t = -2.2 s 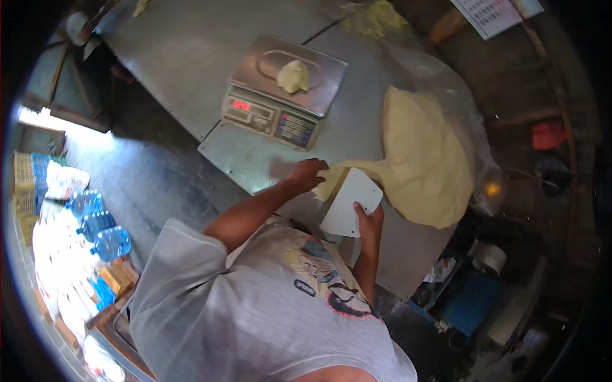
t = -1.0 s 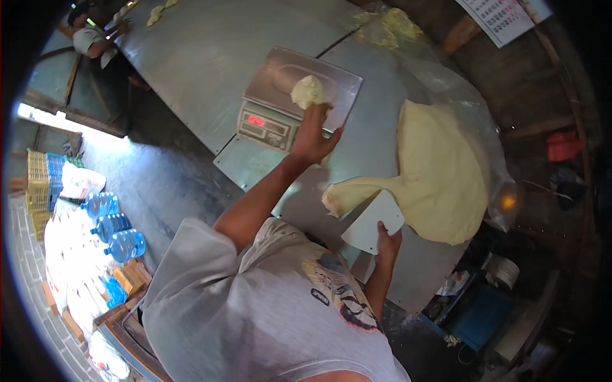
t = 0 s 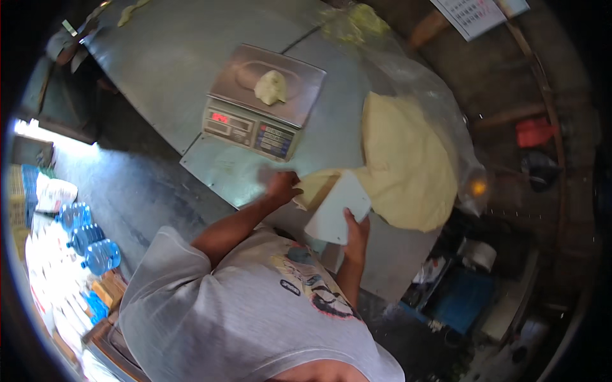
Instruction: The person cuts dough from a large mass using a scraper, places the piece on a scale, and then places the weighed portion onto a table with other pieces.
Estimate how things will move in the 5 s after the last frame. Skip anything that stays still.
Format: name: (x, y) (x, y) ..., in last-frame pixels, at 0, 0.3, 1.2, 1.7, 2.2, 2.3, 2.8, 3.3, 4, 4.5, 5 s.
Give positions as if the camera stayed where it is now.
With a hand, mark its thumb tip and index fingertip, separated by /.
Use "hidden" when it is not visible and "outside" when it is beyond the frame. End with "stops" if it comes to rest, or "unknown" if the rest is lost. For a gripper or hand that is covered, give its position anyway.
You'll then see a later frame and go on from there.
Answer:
white plastic dough scraper: (338, 209) (370, 195) (297, 199) (352, 219) (363, 215) (374, 217) (376, 218) (383, 156) (355, 157) (283, 200) (322, 208)
small dough piece: (271, 87) (271, 87) (271, 87) (230, 42) outside hidden hidden hidden hidden hidden hidden
small dough piece: hidden hidden hidden hidden hidden hidden hidden hidden hidden (276, 214) (278, 79)
left hand: (302, 192)/(298, 183) (298, 189)/(297, 183) (283, 186)/(278, 184) (298, 105)/(288, 80) (134, 10)/outside unknown
right hand: (351, 211)/(359, 201) (381, 199)/(378, 190) (302, 196)/(309, 186) (360, 219)/(365, 213) (371, 218)/(376, 211) (380, 216)/(383, 209) (385, 219)/(388, 213) (396, 174)/(395, 171) (366, 168)/(364, 165) (291, 215)/(292, 203) (328, 209)/(338, 200)

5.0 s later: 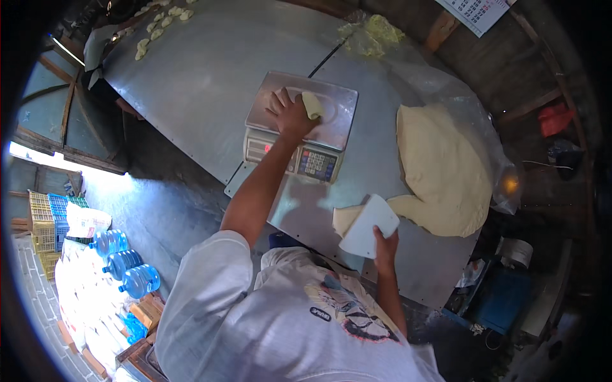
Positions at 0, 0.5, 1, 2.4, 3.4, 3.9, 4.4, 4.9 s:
white plastic dough scraper: (368, 227) (336, 225) (376, 237) (333, 224) (334, 223) (380, 241) (384, 241) (396, 234)
small dough piece: (312, 105) (311, 108) (316, 93) (309, 107) (309, 107) (309, 107) (299, 108) (295, 90)
left hand: (322, 129)/(307, 102) (332, 222)/(327, 218) (327, 104)/(311, 81) (307, 204)/(308, 205) (325, 222)/(323, 217) (325, 189)/(321, 192) (331, 97)/(317, 75) (289, 92)/(284, 84)
right hand: (374, 228)/(382, 217) (340, 225)/(348, 213) (381, 236)/(389, 225) (337, 222)/(345, 209) (335, 227)/(344, 215) (386, 241)/(392, 230) (391, 240)/(398, 231) (401, 231)/(406, 223)

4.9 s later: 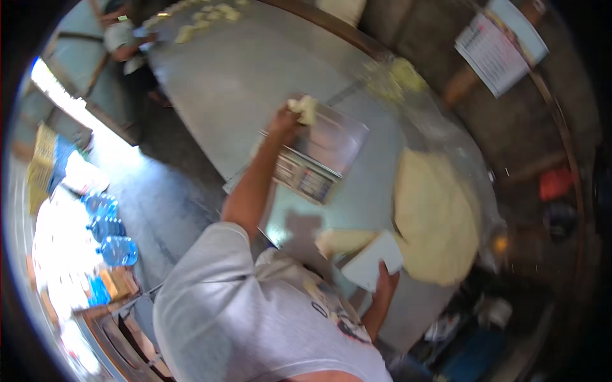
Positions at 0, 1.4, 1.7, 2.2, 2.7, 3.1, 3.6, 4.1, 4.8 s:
white plastic dough scraper: (373, 262) (336, 236) (331, 238) (362, 273) (327, 241) (363, 269) (357, 255) (354, 262) (330, 244)
small dough piece: hidden (326, 245) (322, 238) (315, 132) stops
left hand: (298, 110)/(295, 102) (324, 256)/(325, 235) (321, 246)/(315, 226) (342, 216)/(346, 200) (327, 214)/(321, 202) (348, 207)/(348, 189) (325, 173)/(330, 163) (326, 235)/(327, 224) (325, 202)/(324, 188)
right hand: (378, 260)/(385, 254) (341, 252)/(346, 241) (334, 242)/(340, 232) (364, 272)/(378, 263) (332, 239)/(344, 229) (367, 268)/(378, 260) (362, 253)/(370, 244) (358, 262)/(367, 253) (333, 241)/(345, 232)

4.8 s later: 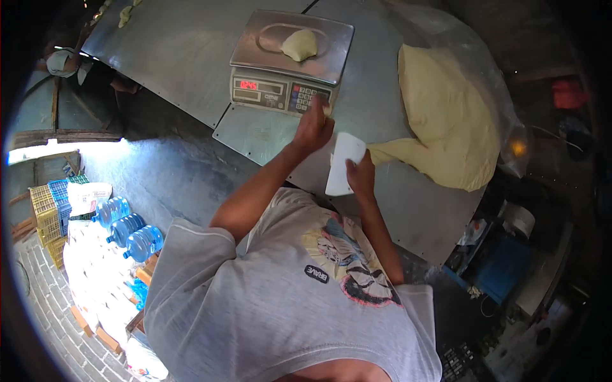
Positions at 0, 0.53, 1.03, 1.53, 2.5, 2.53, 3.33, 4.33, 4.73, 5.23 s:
white plastic dough scraper: (345, 163) (387, 191) (405, 185) (403, 176) (466, 153) (463, 148) (407, 130) (397, 193) (356, 167) (410, 195)
large dough mass: (448, 116) (448, 116) (448, 116) (448, 116) (448, 116) (448, 116) (462, 121) (456, 120) stops
small dough piece: (300, 45) (300, 45) (300, 45) outside hidden hidden hidden hidden hidden hidden
left hand: (329, 118)/(325, 102) (339, 162)/(343, 155) (351, 115)/(354, 85) outside (376, 174)/(375, 138) (378, 171)/(377, 136) (360, 181)/(359, 157) (355, 126)/(358, 107) (345, 167)/(341, 163) (347, 79)/(335, 57)
right hand: (348, 160)/(359, 147) (395, 191)/(405, 181) (414, 184)/(423, 174) (414, 177)/(420, 167) (467, 163)/(471, 158) (465, 157)/(468, 153) (416, 140)/(417, 137) (402, 193)/(412, 184) (355, 169)/(366, 156) (414, 195)/(424, 183)

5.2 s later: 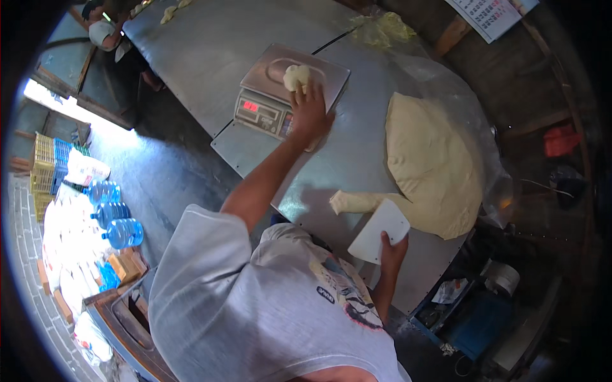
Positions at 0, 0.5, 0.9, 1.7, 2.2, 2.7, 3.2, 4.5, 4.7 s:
white plastic dough scraper: (379, 232) (362, 221) (372, 227) (373, 213) (377, 220) (385, 217) (356, 183) (380, 228) (389, 233)
small dough piece: (297, 77) (297, 77) (297, 77) outside outside hidden hidden hidden hidden
small dough piece: hidden hidden hidden hidden hidden hidden (343, 183) (300, 80) (300, 80)
left hand: (333, 115)/(326, 93) (339, 201)/(341, 195) (340, 196)/(342, 192) (262, 6)/outside (302, 102)/(307, 90) (339, 211)/(341, 195) (341, 189)/(336, 165) (347, 126)/(341, 105) (368, 203)/(371, 192)
right hand: (383, 232)/(394, 223) (368, 221)/(379, 210) (377, 228)/(389, 217) (379, 213)/(390, 202) (392, 228)/(401, 218) (385, 218)/(396, 208) (357, 187)/(366, 178) (383, 228)/(393, 219) (393, 232)/(404, 224)

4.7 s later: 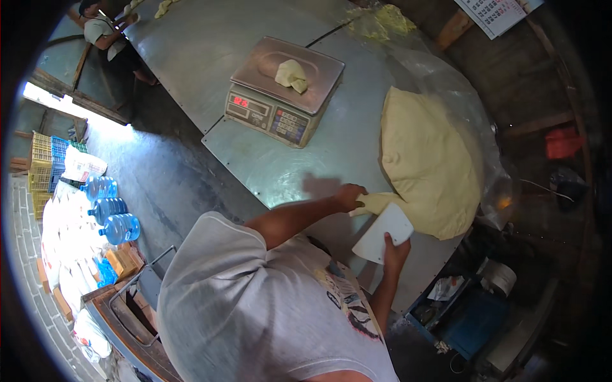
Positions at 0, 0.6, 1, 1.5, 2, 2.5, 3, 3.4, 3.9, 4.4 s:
white plastic dough scraper: (382, 234) (339, 204) (387, 240) (336, 192) (360, 206) (380, 238) (391, 223) (373, 203) (374, 202) (408, 250)
small dough piece: (291, 74) (291, 74) (291, 74) (291, 74) (291, 74) (291, 74) (291, 74) (275, 51) hidden hidden
left hand: (363, 202)/(366, 191) (314, 133)/(302, 116) (349, 117)/(350, 109) (320, 195)/(322, 186) (313, 75)/(297, 48) (352, 199)/(356, 189) (340, 124)/(332, 92) (286, 42)/(277, 41) unknown
right hand: (387, 234)/(399, 226) (344, 204)/(352, 194) (391, 239)/(401, 231) (335, 195)/(348, 190) (362, 207)/(375, 198) (384, 239)/(394, 232) (397, 226)/(408, 219) (382, 204)/(395, 196) (382, 202)/(394, 193) (418, 254)/(423, 246)

